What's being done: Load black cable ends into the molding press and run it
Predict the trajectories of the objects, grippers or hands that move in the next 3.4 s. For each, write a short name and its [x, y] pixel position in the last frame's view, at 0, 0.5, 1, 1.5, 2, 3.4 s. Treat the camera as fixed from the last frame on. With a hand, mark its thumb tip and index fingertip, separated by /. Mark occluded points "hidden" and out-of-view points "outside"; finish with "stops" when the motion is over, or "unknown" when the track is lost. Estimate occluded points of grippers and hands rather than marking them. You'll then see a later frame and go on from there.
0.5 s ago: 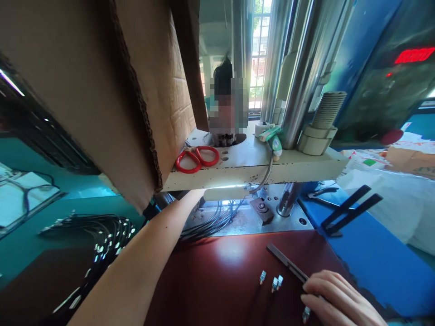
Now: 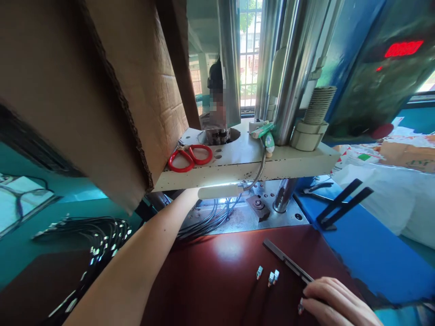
bunch of black cables: hidden [175, 234] [193, 229] [202, 227] [196, 228] [176, 235]

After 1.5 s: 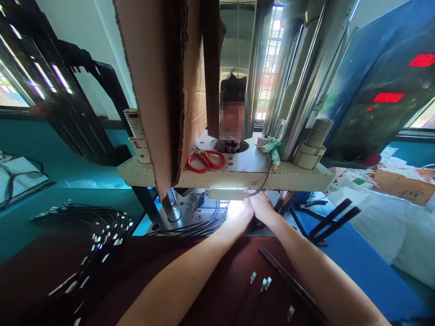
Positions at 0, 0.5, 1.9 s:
bunch of black cables: [202, 227] [196, 228] [178, 231]
left hand: [247, 203]/[246, 206] [239, 209]/[241, 200] [232, 231]/[229, 210]
right hand: [247, 197]/[244, 195] [246, 198]/[240, 191] [244, 202]/[231, 194]

